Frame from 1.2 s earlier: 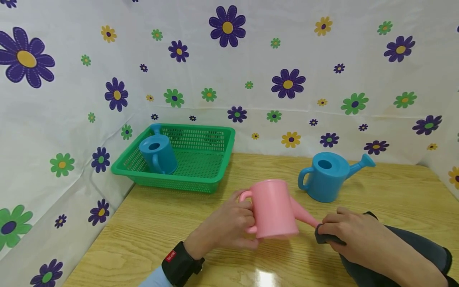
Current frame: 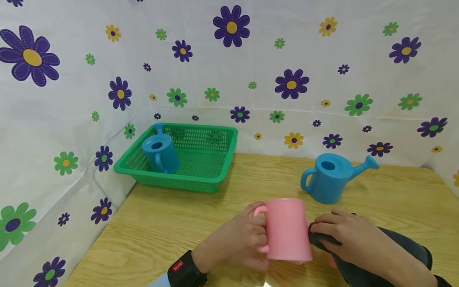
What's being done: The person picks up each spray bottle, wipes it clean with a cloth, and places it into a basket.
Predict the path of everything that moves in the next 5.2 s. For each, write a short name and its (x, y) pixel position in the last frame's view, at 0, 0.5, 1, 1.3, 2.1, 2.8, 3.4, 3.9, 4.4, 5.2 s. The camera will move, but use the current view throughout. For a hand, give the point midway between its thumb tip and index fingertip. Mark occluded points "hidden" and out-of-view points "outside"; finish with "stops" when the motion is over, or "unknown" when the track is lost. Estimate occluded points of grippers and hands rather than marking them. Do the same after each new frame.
pink watering can: (287, 230) (239, 165) (197, 149) (196, 147) (193, 155) stops
blue watering can: (331, 179) (331, 179) (331, 179) (331, 179) (331, 179) (331, 179) (331, 179) (291, 186) (270, 189) (280, 204)
dark gray cloth: (377, 260) (378, 263) (380, 264) (380, 264) (380, 264) (380, 264) (380, 264) (374, 258) (359, 252) (326, 237)
left hand: (252, 244) (220, 193) (188, 170) (188, 165) (188, 161) unknown
right hand: (303, 233) (331, 227) (333, 237) (332, 237) (331, 237) (332, 237) (331, 240) (327, 240) unknown

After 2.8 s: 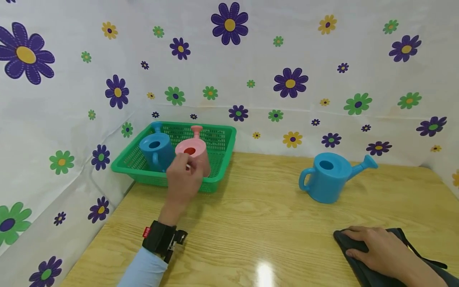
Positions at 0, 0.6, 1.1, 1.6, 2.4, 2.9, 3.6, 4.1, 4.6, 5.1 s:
blue watering can: (329, 178) (329, 178) (289, 185) (268, 188) (278, 204) (276, 189) (281, 212) (284, 205) (283, 206) (280, 207)
dark gray cloth: (377, 263) (377, 263) (372, 258) (357, 252) (324, 237) (296, 225) (305, 228) (305, 243) (305, 253) (301, 257)

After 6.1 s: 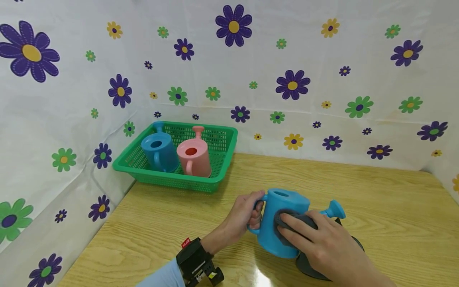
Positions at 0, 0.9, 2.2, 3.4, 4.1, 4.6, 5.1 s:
blue watering can: (279, 219) (277, 228) (279, 217) (279, 216) (276, 229) (279, 228) (279, 225)
dark gray cloth: (310, 246) (311, 237) (300, 246) (298, 251) (306, 239) (312, 235) (311, 236)
right hand: (279, 229) (285, 220) (267, 253) (264, 261) (278, 227) (286, 219) (286, 220)

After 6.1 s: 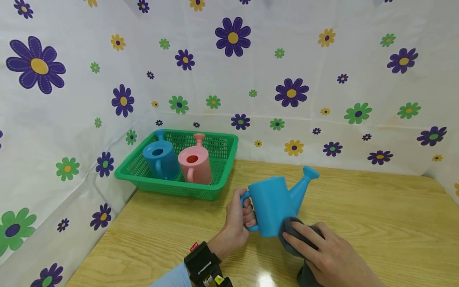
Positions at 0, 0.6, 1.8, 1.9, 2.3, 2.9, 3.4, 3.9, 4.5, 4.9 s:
blue watering can: (273, 206) (273, 207) (281, 226) (280, 226) (278, 226) (271, 212) (267, 206) (270, 212) (273, 219) (274, 221)
dark gray cloth: (305, 250) (305, 249) (313, 243) (313, 243) (310, 244) (302, 248) (302, 250) (305, 249) (315, 241) (326, 237)
left hand: (238, 195) (238, 196) (246, 205) (246, 206) (244, 204) (235, 196) (231, 193) (235, 196) (238, 201) (238, 203)
right hand: (280, 239) (282, 237) (290, 220) (291, 220) (286, 224) (280, 236) (284, 241) (281, 234) (291, 224) (300, 217)

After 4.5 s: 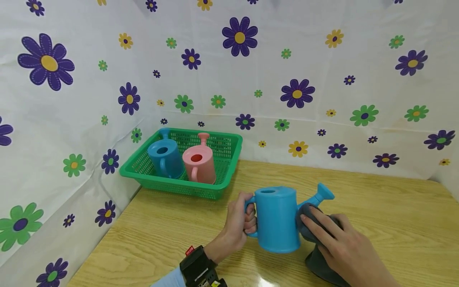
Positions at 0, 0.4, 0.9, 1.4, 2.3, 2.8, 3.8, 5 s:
blue watering can: (277, 219) (278, 222) (277, 221) (277, 221) (276, 218) (278, 208) (276, 205) (278, 202)
dark gray cloth: (321, 243) (331, 238) (337, 231) (335, 234) (321, 247) (323, 243) (310, 245) (299, 254)
right hand: (296, 225) (305, 218) (316, 212) (313, 215) (298, 229) (303, 222) (289, 230) (278, 242)

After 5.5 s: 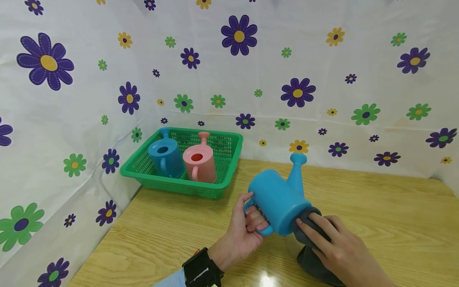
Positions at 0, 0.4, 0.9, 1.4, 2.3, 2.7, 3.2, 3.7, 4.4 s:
dark gray cloth: (314, 246) (318, 243) (318, 245) (316, 245) (300, 251) (299, 252) (305, 248) (312, 244) (318, 242)
right hand: (291, 230) (297, 226) (297, 228) (293, 229) (278, 239) (278, 240) (282, 238) (290, 230) (296, 226)

